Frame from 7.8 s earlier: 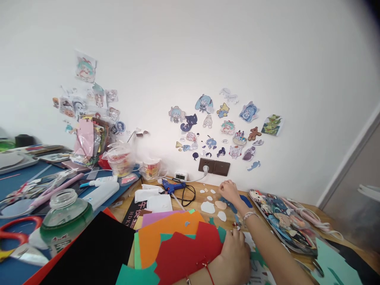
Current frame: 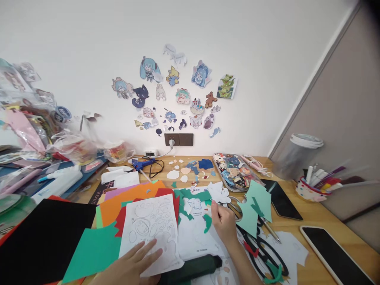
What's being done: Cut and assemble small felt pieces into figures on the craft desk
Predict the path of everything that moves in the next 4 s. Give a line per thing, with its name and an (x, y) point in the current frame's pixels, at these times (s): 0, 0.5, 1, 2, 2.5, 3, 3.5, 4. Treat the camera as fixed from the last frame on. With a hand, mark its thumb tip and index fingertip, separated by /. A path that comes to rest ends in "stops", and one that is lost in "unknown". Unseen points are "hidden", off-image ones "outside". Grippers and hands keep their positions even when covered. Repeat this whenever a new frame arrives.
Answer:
white paper template sheet with line drawings: hidden (154, 240) (154, 240) (151, 251) (144, 245) (153, 230) (165, 182) (157, 155)
small black-handled scissors: hidden hidden hidden hidden hidden hidden (285, 226) (278, 199)
right hand: (212, 204)/(215, 220) (210, 205)/(213, 221) (207, 205)/(211, 220) (209, 203)/(215, 214) (257, 210)/(262, 216) (250, 227)/(252, 224) (287, 226)/(293, 227) (240, 194)/(249, 177)

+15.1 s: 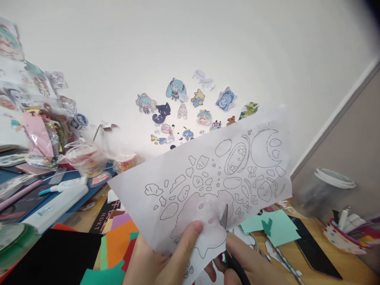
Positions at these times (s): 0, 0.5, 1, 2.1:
white paper template sheet with line drawings: (211, 190) (210, 187) (232, 256) (206, 282)
small black-handled scissors: (229, 252) (225, 252) outside outside
left hand: (196, 223)/(192, 213) (191, 220)/(185, 195) (199, 248)/(196, 240) (188, 243)/(178, 242)
right hand: outside/(219, 272) outside/(220, 277) outside (307, 242)/(309, 237)

